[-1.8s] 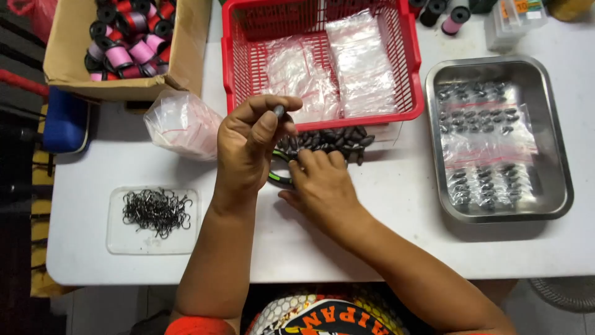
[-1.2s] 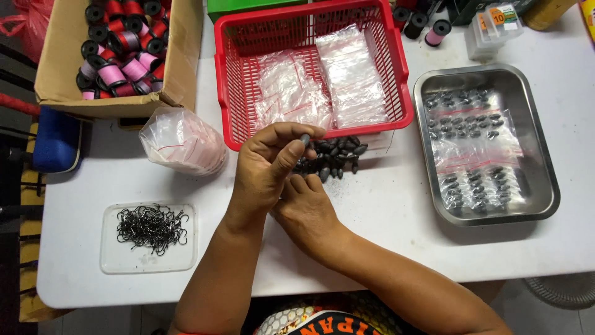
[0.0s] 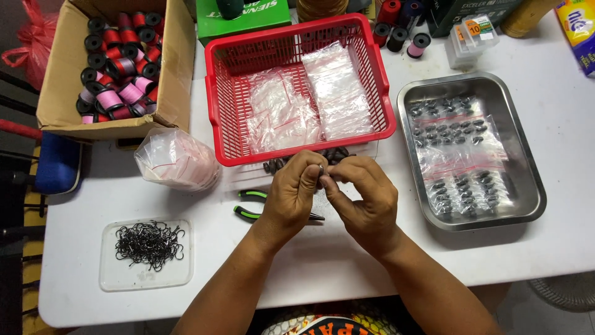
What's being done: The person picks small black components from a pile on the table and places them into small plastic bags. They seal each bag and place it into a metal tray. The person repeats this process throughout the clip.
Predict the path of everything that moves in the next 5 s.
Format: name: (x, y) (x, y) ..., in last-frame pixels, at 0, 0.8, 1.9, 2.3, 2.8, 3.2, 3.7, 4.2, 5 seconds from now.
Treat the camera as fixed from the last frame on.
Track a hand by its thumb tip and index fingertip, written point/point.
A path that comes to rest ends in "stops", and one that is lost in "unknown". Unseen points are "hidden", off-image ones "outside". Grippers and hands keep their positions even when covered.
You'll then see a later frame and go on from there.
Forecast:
black oval fishing sinker: (322, 170) (331, 169) (343, 171) (348, 179) (348, 193) hidden hidden hidden (256, 177)
small clear zip bag: hidden hidden hidden hidden hidden hidden (284, 91) (308, 119) (401, 128)
left hand: (314, 162)/(326, 176) (328, 168)/(328, 163) (339, 173)/(340, 167) (349, 176)/(355, 173) (333, 204)/(339, 165) (335, 204)/(339, 193) (334, 203)/(335, 192) (279, 161)/(262, 130) (286, 164)/(271, 184)
right hand: (326, 176)/(327, 165) (342, 191)/(346, 194) (361, 182)/(369, 196) (351, 186)/(350, 173) (345, 192)/(347, 187) (329, 143)/(341, 147) (281, 95)/(287, 96) (313, 113)/(309, 125) (429, 135)/(422, 130)

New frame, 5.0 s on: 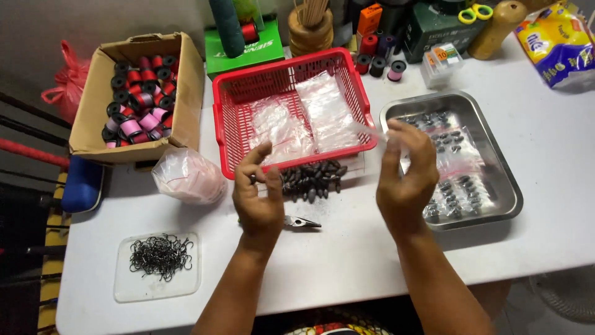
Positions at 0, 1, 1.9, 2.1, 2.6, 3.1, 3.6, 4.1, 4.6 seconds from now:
black oval fishing sinker: (253, 179) (201, 162) (276, 163) (287, 163) (300, 167) (303, 169) (306, 170) (285, 164) (279, 162)
small clear zip bag: (370, 133) (450, 108) (363, 121) (343, 135) (326, 156) (330, 152) (335, 148) (323, 148) (327, 146)
left hand: (278, 167)/(266, 185) (239, 157)/(211, 157) (296, 163)/(299, 150) (296, 164)/(292, 145) (305, 166)/(310, 157) (338, 190)/(337, 178) (310, 171)/(315, 162) (290, 163)/(293, 152) (283, 164)/(286, 152)
right hand: (393, 137)/(387, 134) (489, 120)/(480, 113) (362, 127)/(363, 119) (361, 132)/(353, 130) (340, 150)/(339, 149) (349, 139)/(347, 154) (357, 151)/(357, 146) (341, 159)/(321, 154) (346, 159)/(337, 149)

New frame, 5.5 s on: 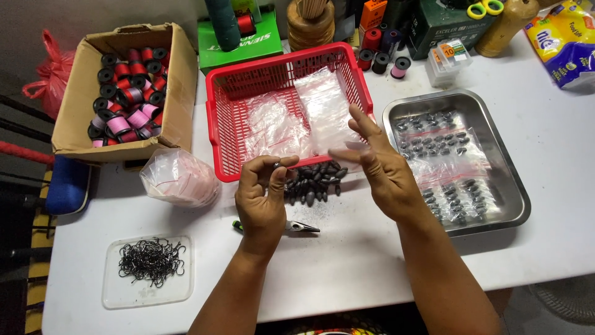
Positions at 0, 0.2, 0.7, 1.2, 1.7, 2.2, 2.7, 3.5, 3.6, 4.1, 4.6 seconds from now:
black oval fishing sinker: (277, 167) (278, 166) (291, 170) hidden hidden hidden (313, 175) (352, 128) (357, 121) (385, 87) (376, 86)
small clear zip bag: (337, 141) (343, 137) (340, 126) (399, 74) (367, 115) (342, 130) (344, 141) (325, 160) (305, 147) (316, 156) (320, 138)
left hand: (282, 168)/(280, 161) (284, 166)/(282, 162) (294, 170)/(295, 166) (348, 198)/(347, 159) (372, 262)/(350, 150) (295, 219)/(268, 85) (235, 172)/(199, 87) (345, 168)/(337, 143) (328, 162)/(322, 129) (290, 119)/(340, 115) (288, 95)/(351, 111)
right hand: (364, 150)/(330, 147) (349, 156)/(332, 142) (347, 160)/(335, 132) (398, 135)/(393, 63) (397, 190)/(362, 105) (374, 192)/(361, 99) (314, 186)/(335, 129) (366, 200)/(322, 166) (381, 195)/(332, 138) (384, 104)/(387, 74) (380, 99)/(382, 83)

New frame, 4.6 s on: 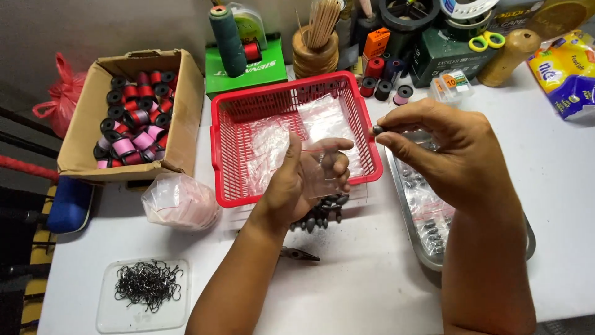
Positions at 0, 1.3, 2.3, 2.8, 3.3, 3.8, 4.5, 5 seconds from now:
black oval fishing sinker: (377, 130) (339, 171) (346, 173) (349, 174) (329, 165) (332, 167) (323, 195) hidden
small clear zip bag: (322, 173) (339, 190) (349, 175) (344, 162) (325, 149) (327, 155) (324, 184) (322, 184)
left hand: (291, 132)/(352, 147) (318, 148)/(362, 176) (368, 185)/(364, 187) (348, 170)/(350, 168) (332, 155)/(333, 150) (325, 158)/(327, 155) (313, 180)/(318, 180) (313, 185)/(318, 188)
right hand: (381, 143)/(383, 127) (345, 174)/(344, 172) (363, 157)/(364, 159) (359, 156)/(360, 159) (340, 154)/(335, 148) (342, 154)/(336, 150) (331, 183)/(325, 177) (336, 189)/(329, 187)

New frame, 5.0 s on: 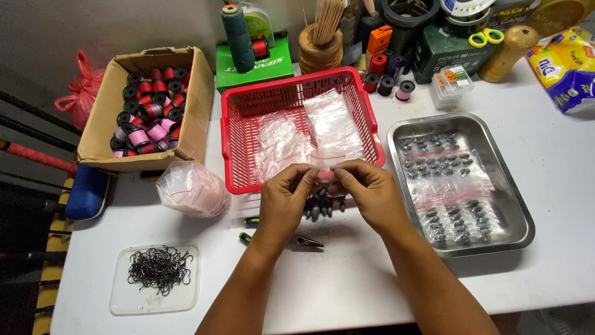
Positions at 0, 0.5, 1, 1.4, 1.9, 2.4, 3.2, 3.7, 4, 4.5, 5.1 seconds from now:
left hand: (317, 168)/(321, 172) (318, 169)/(322, 170) (331, 182)/(323, 167) (327, 177)/(323, 167) (316, 170)/(320, 173) (317, 171)/(322, 170) (315, 168)/(320, 167) (316, 169)/(322, 170) (316, 169)/(321, 170) (324, 174)/(323, 168) (312, 168)/(317, 170)

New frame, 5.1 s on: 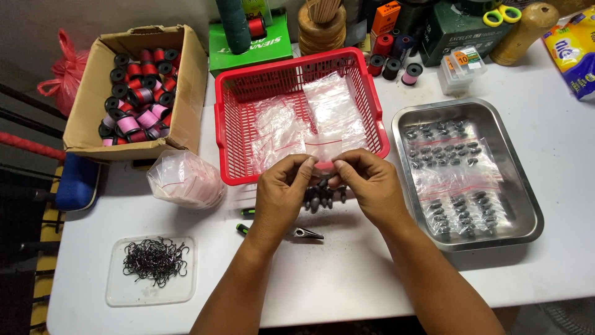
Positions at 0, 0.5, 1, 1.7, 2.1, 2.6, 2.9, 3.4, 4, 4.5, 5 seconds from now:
left hand: (312, 159)/(318, 161) (315, 161)/(320, 162) (313, 158)/(318, 159) (314, 161)/(319, 161) (315, 160)/(320, 159) (312, 158)/(318, 156) (315, 161)/(318, 157) (313, 159)/(320, 159) (309, 156)/(318, 161) (328, 171)/(321, 156) (316, 159)/(321, 159)

